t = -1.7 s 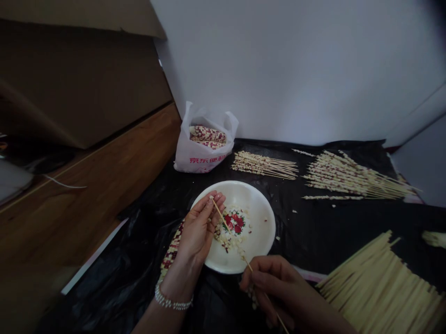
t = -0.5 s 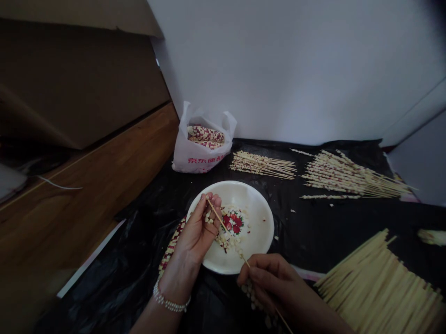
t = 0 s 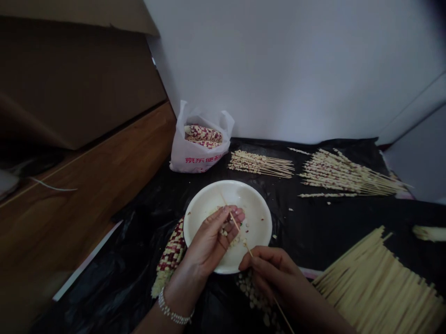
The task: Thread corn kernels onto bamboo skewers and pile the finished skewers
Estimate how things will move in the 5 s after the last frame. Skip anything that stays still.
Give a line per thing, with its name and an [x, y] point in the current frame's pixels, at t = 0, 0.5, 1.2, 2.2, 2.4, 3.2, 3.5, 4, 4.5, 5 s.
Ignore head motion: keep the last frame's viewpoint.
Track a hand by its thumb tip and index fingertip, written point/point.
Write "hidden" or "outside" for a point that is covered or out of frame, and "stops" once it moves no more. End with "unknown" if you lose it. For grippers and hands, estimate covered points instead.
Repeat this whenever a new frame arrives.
bamboo skewer with corn kernels: [247, 249] [246, 238] [250, 235] [248, 237] [248, 238] [241, 257] stops
handful of corn kernels: [228, 226] [234, 229] hidden [222, 218] [218, 216] [208, 218] [202, 219] [201, 218] [199, 214] [199, 214]
left hand: [229, 208]/[233, 207] [237, 213]/[241, 214] [247, 221]/[252, 223] [221, 207]/[226, 197] [214, 202]/[225, 196] [210, 203]/[210, 191] [205, 202]/[205, 191] [202, 201]/[202, 191] [200, 201]/[198, 191] [200, 201]/[197, 192]
right hand: [248, 257]/[240, 271] [249, 254]/[241, 267] [252, 250]/[243, 263] [250, 253]/[242, 266] [250, 253]/[242, 267] [244, 273]/[239, 293] [242, 279]/[239, 300] [243, 274]/[241, 297] [245, 275]/[244, 298] [245, 276]/[245, 300]

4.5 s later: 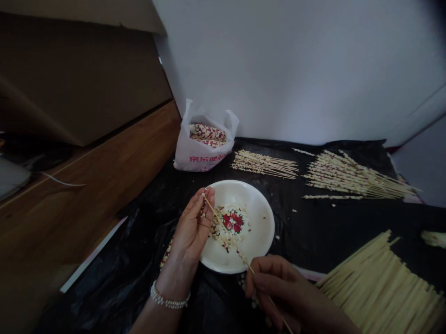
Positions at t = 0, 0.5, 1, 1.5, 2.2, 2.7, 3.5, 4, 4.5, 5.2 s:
bamboo skewer with corn kernels: [240, 256] [241, 256] [242, 257] [243, 257] [243, 258] [250, 241] [251, 241] [245, 258] [239, 259] [239, 258]
handful of corn kernels: [203, 212] [203, 212] [203, 212] [205, 214] [210, 213] [233, 233] [226, 218] [211, 219] [205, 214] [204, 213]
left hand: [204, 200]/[202, 189] [204, 199]/[201, 190] [204, 199]/[203, 191] [205, 199]/[205, 189] [206, 196]/[211, 194] [242, 215]/[252, 217] [232, 215]/[233, 198] [214, 203]/[213, 195] [207, 200]/[204, 190] [203, 198]/[203, 192]
right hand: [248, 273]/[247, 296] [248, 275]/[247, 299] [250, 276]/[249, 299] [250, 273]/[247, 296] [248, 271]/[245, 293] [253, 257]/[247, 272] [253, 256]/[247, 270] [251, 280]/[249, 302] [249, 289]/[248, 309] [250, 283]/[248, 307]

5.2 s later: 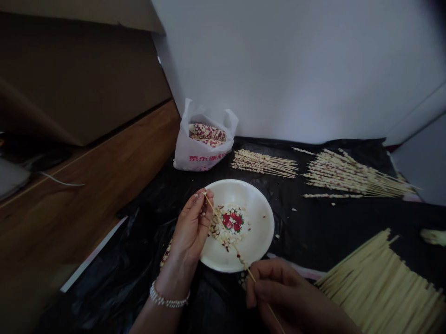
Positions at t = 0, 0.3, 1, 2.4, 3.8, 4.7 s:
bamboo skewer with corn kernels: [239, 257] [238, 257] [236, 257] [250, 242] [251, 247] [237, 258]
handful of corn kernels: [203, 212] [204, 212] [206, 213] [241, 222] [219, 210] [206, 211]
left hand: [203, 198]/[203, 191] [203, 197]/[202, 192] [201, 196]/[205, 190] [244, 217]/[247, 216] [222, 207]/[224, 194] [207, 200]/[207, 189]
right hand: [250, 282]/[248, 305] [247, 286]/[246, 305] [243, 285]/[242, 304] [251, 258]/[245, 273] [251, 261]/[246, 278] [247, 287]/[246, 308]

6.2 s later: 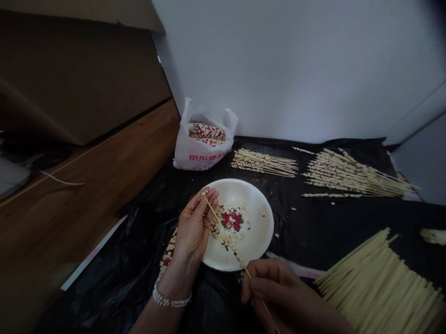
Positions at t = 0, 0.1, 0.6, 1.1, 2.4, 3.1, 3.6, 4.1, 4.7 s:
bamboo skewer with corn kernels: [238, 257] [237, 257] [235, 257] [238, 255] [240, 255] [232, 256] [238, 255] [247, 244] [244, 246]
right hand: [246, 281]/[243, 303] [246, 281]/[242, 302] [243, 284]/[241, 306] [244, 274]/[241, 297] [247, 271]/[239, 290] [238, 277]/[233, 293] [244, 265]/[236, 286] [257, 254]/[250, 270] [251, 257]/[246, 276]

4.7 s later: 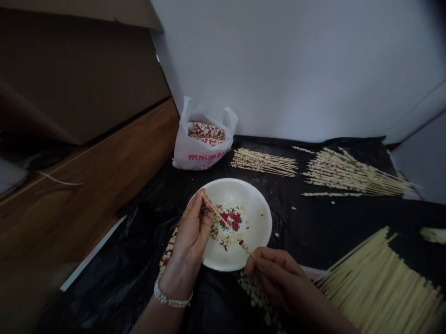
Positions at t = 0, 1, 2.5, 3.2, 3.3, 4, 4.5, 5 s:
bamboo skewer with corn kernels: [244, 246] [244, 247] [247, 247] [245, 247] [245, 246] [250, 232] [258, 229] [259, 226]
handful of corn kernels: [206, 205] [206, 205] [207, 204] [207, 202] [208, 202] [249, 221] hidden hidden
left hand: [201, 198]/[202, 191] [203, 195]/[203, 189] [201, 195]/[204, 190] [204, 196]/[206, 191] [206, 196]/[206, 192] [245, 216]/[252, 217] [223, 200]/[234, 195] [223, 209]/[236, 202]
right hand: [251, 257]/[246, 276] [252, 259]/[249, 279] [254, 260]/[253, 281] [252, 259]/[249, 280] [252, 259]/[248, 280] [257, 251]/[247, 265] [261, 240]/[250, 245] [260, 238]/[255, 248]

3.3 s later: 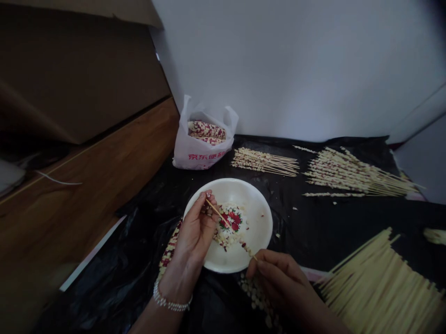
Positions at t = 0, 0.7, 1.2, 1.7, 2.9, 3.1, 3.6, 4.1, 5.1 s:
bamboo skewer with corn kernels: [246, 248] [251, 234] [259, 229] [260, 227] [268, 227] [272, 224] [271, 227] [271, 241] [250, 263]
handful of corn kernels: [208, 202] [249, 223] hidden hidden hidden hidden hidden hidden hidden
handful of corn kernels: hidden hidden hidden hidden [243, 224] [235, 217] [220, 209] [220, 218] [218, 215]
left hand: [206, 196]/[206, 192] [246, 217]/[253, 218] [224, 201]/[235, 195] [224, 209]/[236, 202] [255, 222]/[249, 229] [243, 199]/[241, 207] [226, 198]/[222, 200] [224, 199]/[227, 192] [222, 198]/[223, 189]
right hand: [253, 260]/[249, 282] [258, 252]/[248, 267] [262, 241]/[251, 246] [261, 239]/[255, 249] [264, 237]/[261, 244] [266, 234]/[263, 241] [267, 234]/[261, 241] [267, 248]/[258, 246] [258, 295]/[252, 304]

